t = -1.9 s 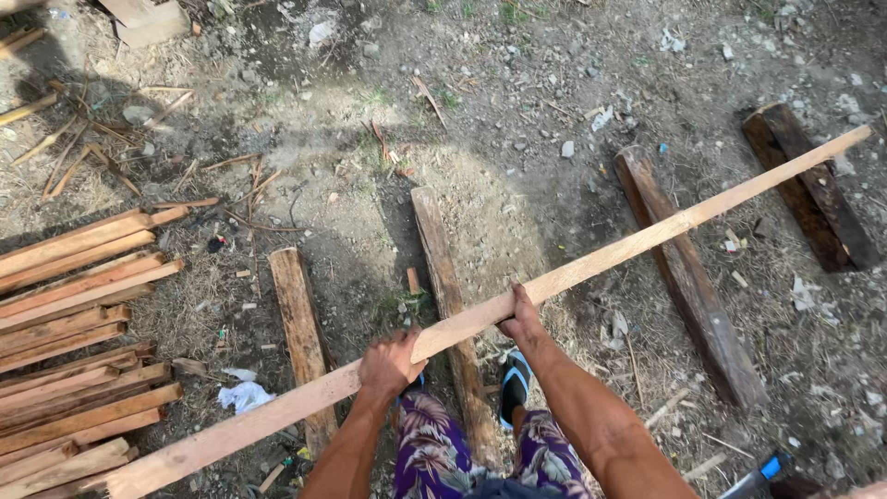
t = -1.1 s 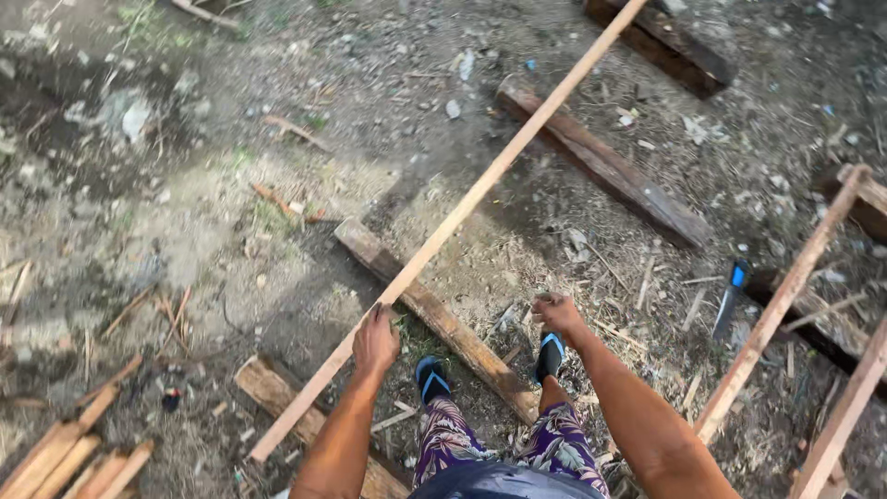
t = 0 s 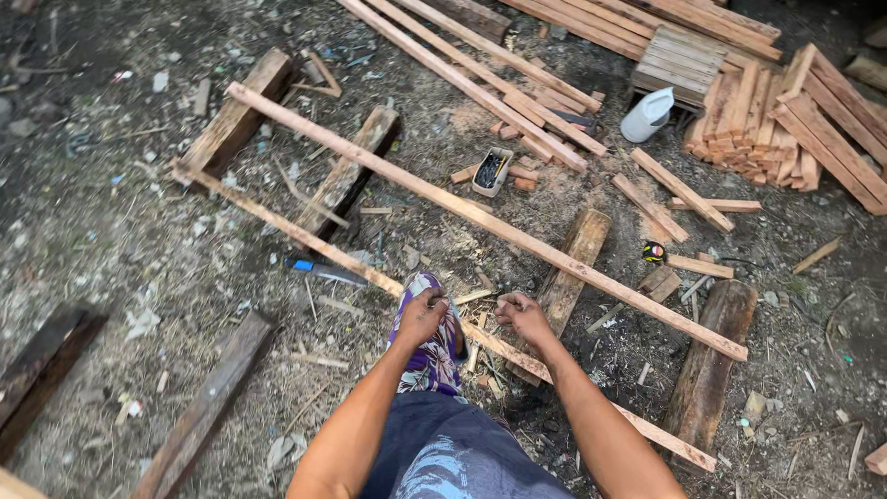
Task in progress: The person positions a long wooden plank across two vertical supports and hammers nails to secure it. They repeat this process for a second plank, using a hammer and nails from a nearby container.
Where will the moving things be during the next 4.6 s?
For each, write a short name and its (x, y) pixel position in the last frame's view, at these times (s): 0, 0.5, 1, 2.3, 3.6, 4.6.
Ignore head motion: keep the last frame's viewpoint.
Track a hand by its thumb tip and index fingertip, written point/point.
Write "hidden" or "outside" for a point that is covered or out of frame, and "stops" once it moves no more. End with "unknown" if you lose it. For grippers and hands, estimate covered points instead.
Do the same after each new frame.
long pale wooden plank: (496, 51) (496, 51) (496, 51) (540, 84) (546, 31) (562, 294)
left hand: (444, 304)/(441, 292) (498, 253)/(489, 249) (492, 253)/(486, 250) (577, 217)/(574, 220) (577, 142)/(531, 161) (551, 323)/(518, 294)
right hand: (500, 302)/(497, 300) (546, 232)/(544, 232) (533, 219)/(530, 219) (596, 185)/(612, 175) (574, 108)/(555, 131) (549, 407)/(534, 409)

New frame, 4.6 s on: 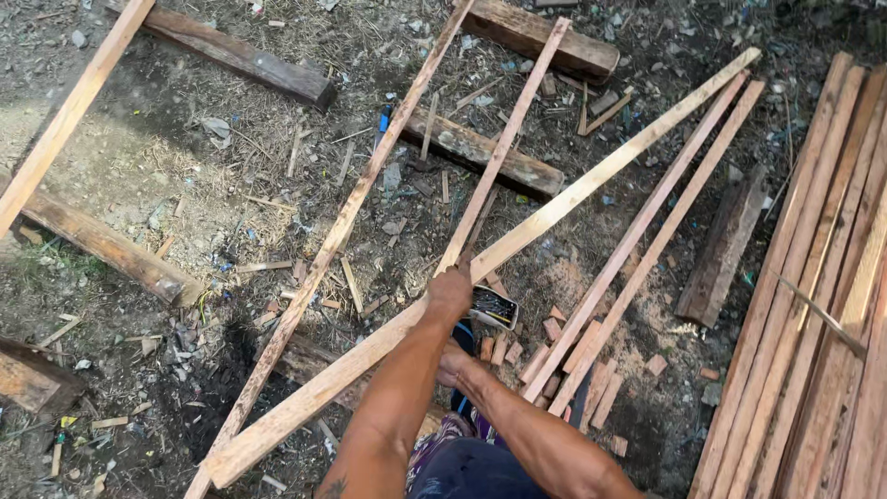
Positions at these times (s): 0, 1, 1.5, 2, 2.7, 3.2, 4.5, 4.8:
long pale wooden plank: (485, 261) (423, 262) (349, 227) (237, 181) (114, 79) (231, 147) stops
white plastic container of nails: (492, 306) (492, 306) (492, 306) (492, 306) (492, 306) (492, 306) (492, 306) (595, 195)
left hand: (465, 281)/(464, 250) (381, 307)/(366, 280) (310, 309)/(282, 287) (199, 261)/(163, 245) outside (196, 201)/(196, 189) (468, 154)/(469, 155) (490, 136)/(490, 134)
right hand: (418, 333)/(408, 332) (458, 208)/(446, 216) (348, 173)/(341, 186) (216, 123)/(214, 135) (202, 70)/(211, 77) (330, 146)/(330, 148) (518, 163)/(511, 173) (576, 173)/(573, 181)

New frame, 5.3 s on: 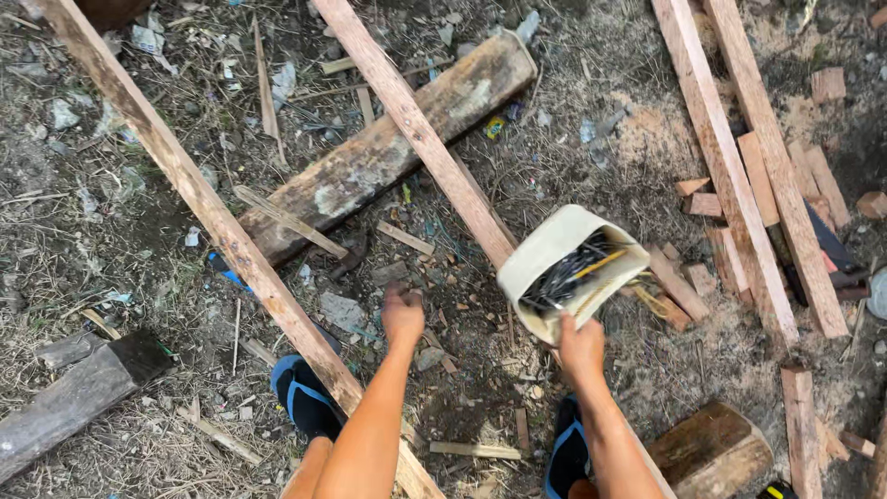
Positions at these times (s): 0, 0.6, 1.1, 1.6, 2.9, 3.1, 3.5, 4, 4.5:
white plastic container of nails: (571, 272) (447, 339) (415, 372) (270, 198) outside stops
claw hammer with wooden handle: (301, 229) (233, 309) outside outside outside outside outside outside outside
left hand: (416, 293)/(403, 287) (296, 292)/(279, 288) outside outside outside outside outside outside outside
right hand: (566, 315)/(565, 324) (458, 374)/(461, 380) (460, 443)/(459, 436) (300, 187)/(315, 178) outside outside outside outside outside

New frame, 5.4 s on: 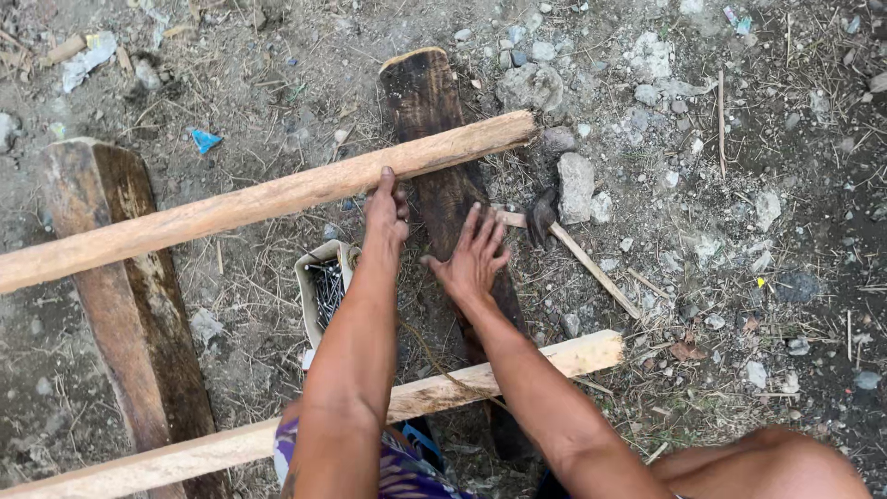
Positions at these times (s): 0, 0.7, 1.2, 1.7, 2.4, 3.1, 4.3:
long orange-toned wooden plank: (270, 198) (258, 232) (240, 246) (237, 241) (246, 245) (237, 250) (238, 258)
left hand: (387, 167)/(395, 183) (364, 209)/(367, 217) (322, 227)/(328, 231) (440, 229)/(424, 184) (435, 224)/(423, 183) (433, 231)/(422, 184) (425, 212)/(421, 182)
right hand: (420, 263)/(477, 205) (453, 271)/(506, 227) (465, 204)/(488, 195) (472, 203)/(483, 203) (437, 255)/(504, 220) (422, 287)/(484, 231) (451, 256)/(496, 226)

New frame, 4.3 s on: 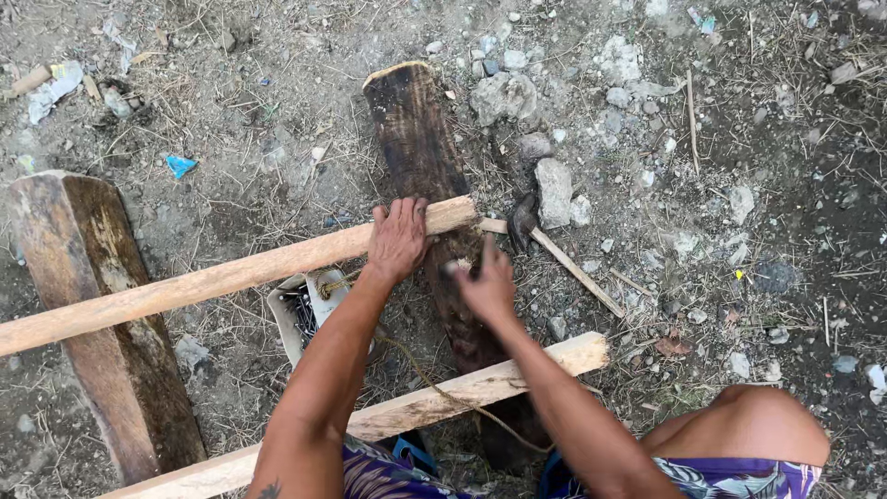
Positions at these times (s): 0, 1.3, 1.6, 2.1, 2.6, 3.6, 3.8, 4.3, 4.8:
long orange-toned wooden plank: (238, 274) (196, 295) (209, 291) (204, 291) (203, 290) (246, 267) stops
claw hammer with wooden handle: (565, 263) (500, 286) (477, 268) (509, 257) (518, 262) (502, 271) (495, 276) (494, 273) (527, 221)
left hand: (427, 223)/(422, 194) (406, 226)/(402, 217) (403, 227)/(402, 217) (404, 227)/(406, 221) (408, 232)/(410, 225) (415, 179)/(389, 197) (433, 165)/(368, 153) (404, 231)/(393, 197) (472, 297)/(438, 288)
right hand: (453, 265)/(496, 233) (500, 291)/(501, 299) (489, 289)/(486, 273) (487, 279)/(483, 275) (484, 273)/(482, 270) (475, 264)/(503, 257) (472, 271)/(499, 263) (475, 262)/(491, 247) (514, 196)/(502, 199)

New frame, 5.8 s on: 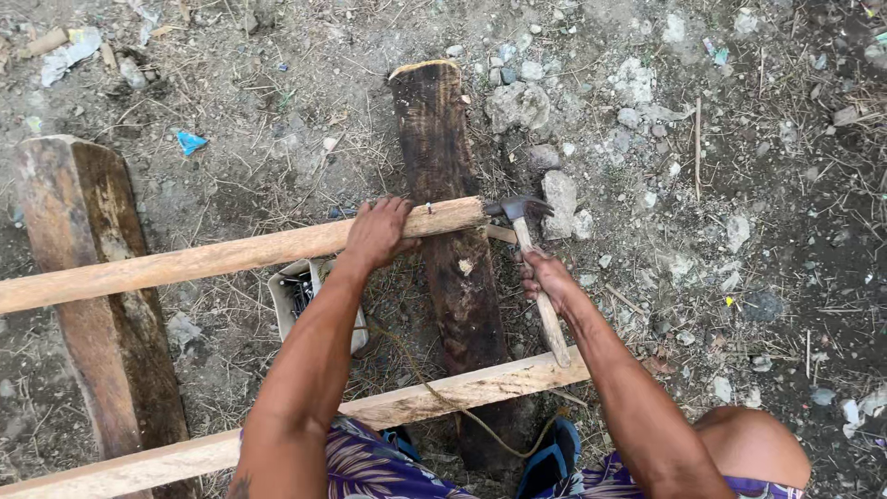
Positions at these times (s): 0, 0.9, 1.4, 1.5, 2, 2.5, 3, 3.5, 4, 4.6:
long orange-toned wooden plank: (243, 252) (259, 254) (254, 253) (254, 256) (255, 257) (243, 257) (231, 258) (218, 249) (201, 253) (221, 256)
claw hammer with wooden handle: (535, 274) (548, 283) (535, 303) (541, 308) (544, 305) (552, 297) (509, 207) (523, 184) (480, 221) (518, 172)
left hand: (419, 244)/(410, 202) (437, 248)/(424, 211) (421, 247)/(410, 207) (421, 248)/(412, 208) (423, 245)/(410, 202) (422, 241)/(408, 206) (419, 237)/(406, 205) stops
right hand: (523, 253)/(514, 260) (545, 265)/(537, 276) (538, 280)/(533, 290) (531, 286)/(527, 293) (534, 280)/(526, 290) (541, 273)/(536, 289) (513, 214)/(519, 216) (531, 221)/(538, 222) (494, 250)/(499, 248) (532, 218)/(526, 214)

